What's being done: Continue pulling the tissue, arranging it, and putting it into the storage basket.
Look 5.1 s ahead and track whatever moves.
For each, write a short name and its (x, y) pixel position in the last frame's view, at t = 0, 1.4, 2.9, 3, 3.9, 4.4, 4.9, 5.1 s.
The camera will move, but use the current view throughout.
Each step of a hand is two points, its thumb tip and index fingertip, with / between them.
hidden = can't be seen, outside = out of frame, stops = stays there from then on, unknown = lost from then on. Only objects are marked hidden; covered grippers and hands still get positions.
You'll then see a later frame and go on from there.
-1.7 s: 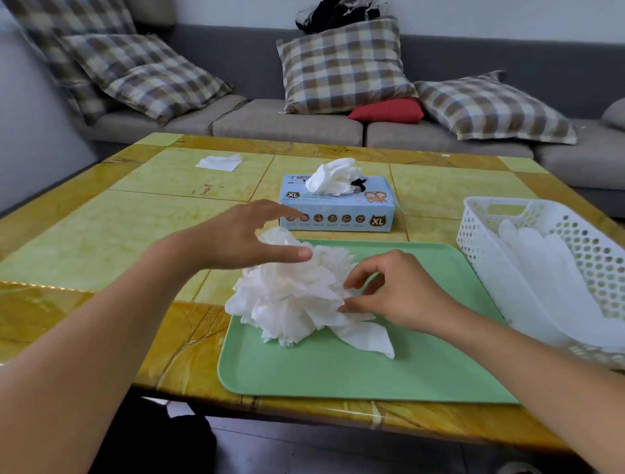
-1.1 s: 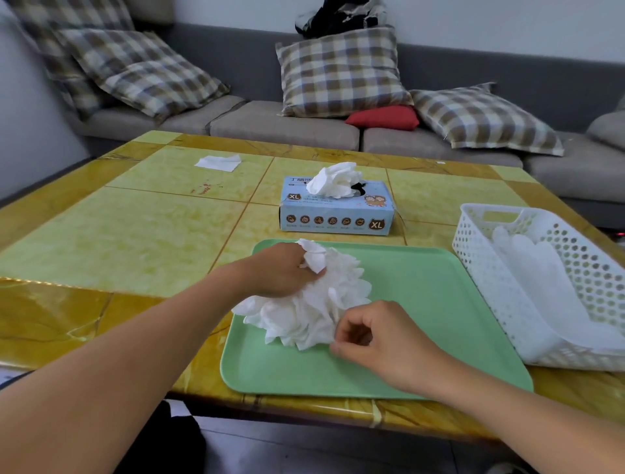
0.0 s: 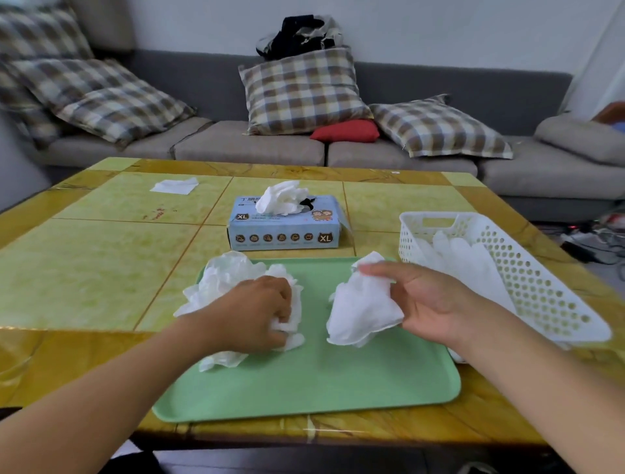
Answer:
white disposable glove: (361, 305) (341, 279) (372, 332) (375, 339) (378, 364) stops
white disposable glove: hidden hidden hidden hidden (258, 350) (336, 255) (386, 313) (395, 315)
pile of crumpled white gloves: (239, 298) (253, 298) (253, 298) (253, 298) (205, 330) (216, 315) (251, 304) (251, 304)
left hand: (290, 342)/(282, 330) (332, 238)/(344, 245) (343, 382)/(364, 380) (350, 382)/(368, 384) (256, 313)/(279, 271) (244, 312)/(269, 282) (375, 313)/(355, 249) (373, 301)/(361, 277)
right hand: (355, 272)/(349, 274) (351, 252)/(355, 255) (391, 386)/(396, 369) (363, 337)/(376, 339) (262, 345)/(278, 322) (369, 205)/(355, 210) (347, 272)/(347, 284) (380, 269)/(382, 283)

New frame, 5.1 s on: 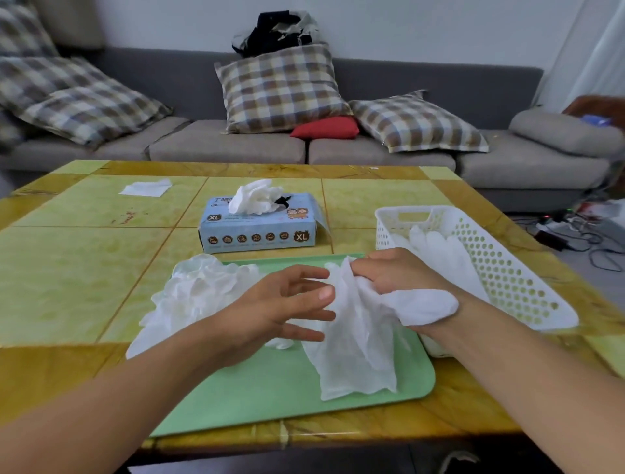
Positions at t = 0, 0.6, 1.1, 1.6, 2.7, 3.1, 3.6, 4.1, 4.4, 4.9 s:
white disposable glove: (369, 313) (348, 298) (326, 283) (335, 289) (334, 301) (343, 317) (352, 339) (352, 334) stops
left hand: (340, 300)/(333, 275) (311, 241)/(309, 250) (289, 242)/(293, 228) (315, 256)/(330, 246) (313, 335)/(325, 330) (323, 358)/(330, 354) (340, 333)/(340, 316) (331, 334)/(329, 294) (330, 335)/(326, 287) (330, 333)/(323, 297)
right hand: (352, 267)/(354, 280) (349, 258)/(344, 256) (349, 258)/(324, 263) (350, 250)/(343, 237) (366, 323)/(359, 329) (388, 359)/(375, 365) (338, 320)/(347, 319) (330, 290)/(337, 262) (333, 282)/(338, 278) (357, 278)/(365, 277)

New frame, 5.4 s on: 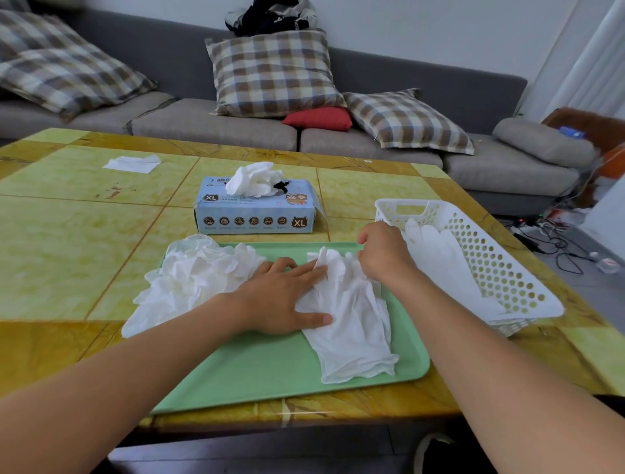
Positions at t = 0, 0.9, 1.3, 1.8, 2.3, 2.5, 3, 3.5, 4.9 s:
white disposable glove: (350, 332) (350, 332) (350, 332) (360, 326) (378, 307) (376, 298) (481, 195) (513, 186) (479, 286)
white disposable glove: (347, 315) (346, 316) (348, 316) (347, 312) (352, 300) (352, 290) (452, 191) (499, 181) (479, 283)
left hand: (331, 316)/(327, 265) (336, 332)/(321, 258) (338, 329)/(318, 248) (326, 357)/(330, 345) (350, 336)/(335, 306) (354, 258)/(355, 258) (475, 112)/(477, 115) (517, 96)/(502, 117) (478, 288)/(459, 300)
right hand: (368, 253)/(363, 245) (361, 271)/(367, 263) (376, 261)/(368, 258) (399, 348)/(365, 344) (368, 306)/(362, 312) (383, 270)/(348, 270) (509, 129)/(484, 119) (556, 108)/(532, 112) (463, 275)/(471, 273)

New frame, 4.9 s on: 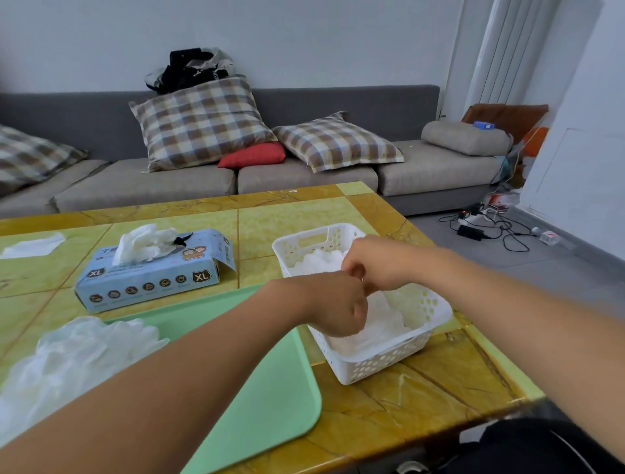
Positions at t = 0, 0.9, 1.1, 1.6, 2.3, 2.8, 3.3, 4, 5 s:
white disposable glove: (369, 308) (347, 299) (336, 295) stops
white disposable glove: (369, 305) (347, 294) (337, 291) stops
white disposable glove: hidden hidden hidden hidden (98, 412) (123, 413) (191, 343) (162, 330) (214, 393)
pile of crumpled white gloves: (78, 366) (78, 366) (78, 366) (78, 366) outside (47, 395) outside stops
left hand: (357, 314)/(350, 328) (344, 330)/(323, 290) (328, 276)/(329, 258) (86, 384)/(101, 315) (62, 407)/(88, 321) (76, 389)/(99, 320) (210, 408)/(175, 286) (143, 285)/(192, 285) (188, 325)/(197, 335)
right hand: (355, 299)/(357, 297) (368, 340)/(354, 335) (336, 285)/(330, 287) (99, 343)/(99, 325) (107, 415)/(109, 409) (193, 417)/(190, 418) (218, 274)/(190, 289) (141, 363)/(173, 300) (220, 329)/(215, 335)

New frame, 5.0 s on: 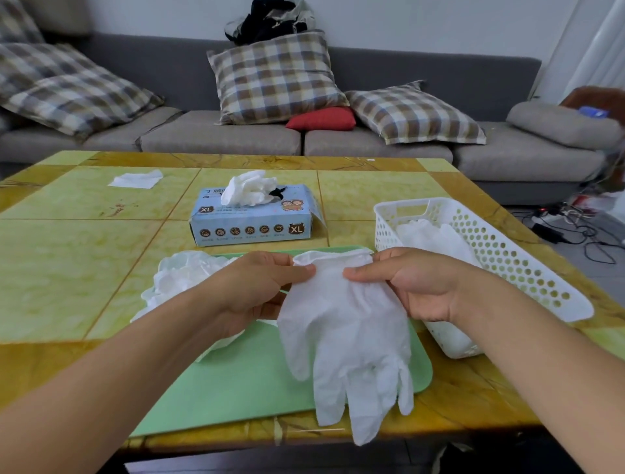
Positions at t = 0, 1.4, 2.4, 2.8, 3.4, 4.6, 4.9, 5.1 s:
white disposable glove: hidden hidden hidden hidden (238, 309) (326, 245) (350, 250) (355, 252)
pile of crumpled white gloves: (186, 285) (186, 285) (194, 322) (213, 323) (197, 303) (221, 298) stops
left hand: (317, 271)/(318, 282) (236, 284)/(249, 253) (209, 327)/(234, 273) (209, 321)/(235, 272) (210, 280)/(220, 279) (255, 313)/(247, 212) (319, 199)/(332, 223) (383, 226)/(368, 214)
right hand: (345, 279)/(334, 284) (304, 336)/(304, 292) (292, 268)/(281, 276) (245, 322)/(252, 303) (230, 292)/(256, 284) (356, 236)/(332, 210) (362, 217)/(358, 223) (359, 200)/(359, 223)

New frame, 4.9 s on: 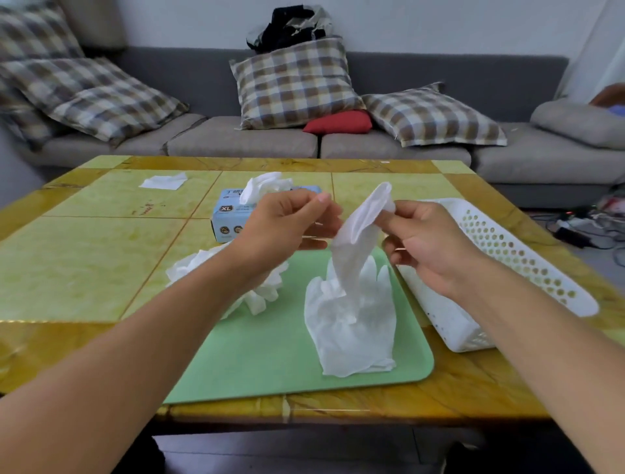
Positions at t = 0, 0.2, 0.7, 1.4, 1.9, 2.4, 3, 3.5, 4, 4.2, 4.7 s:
white disposable glove: (352, 321) (352, 321) (352, 321) (352, 321) (352, 321) (352, 321) (352, 321) (352, 321) (348, 315) (351, 276) (347, 224)
white disposable glove: (355, 244) (358, 246) (371, 265) (339, 250) (347, 255) (352, 242) (352, 284) (353, 307) (348, 305) (349, 269) (348, 219)
left hand: (327, 197)/(338, 219) (381, 220)/(371, 211) (349, 200)/(352, 184) (395, 204)/(390, 206) (350, 189)/(364, 199) (354, 181)/(350, 187) (343, 318)/(344, 313) (342, 354)/(345, 349) (350, 388)/(340, 342) (352, 254)/(346, 254) (333, 182)/(344, 178)
right hand: (366, 214)/(362, 220) (363, 198)/(364, 219) (387, 208)/(367, 204) (360, 235)/(337, 199) (374, 212)/(363, 217) (366, 193)/(364, 188) (377, 318)/(374, 321) (394, 353)/(382, 356) (374, 350)/(373, 350) (371, 242)/(367, 248) (367, 201)/(357, 194)

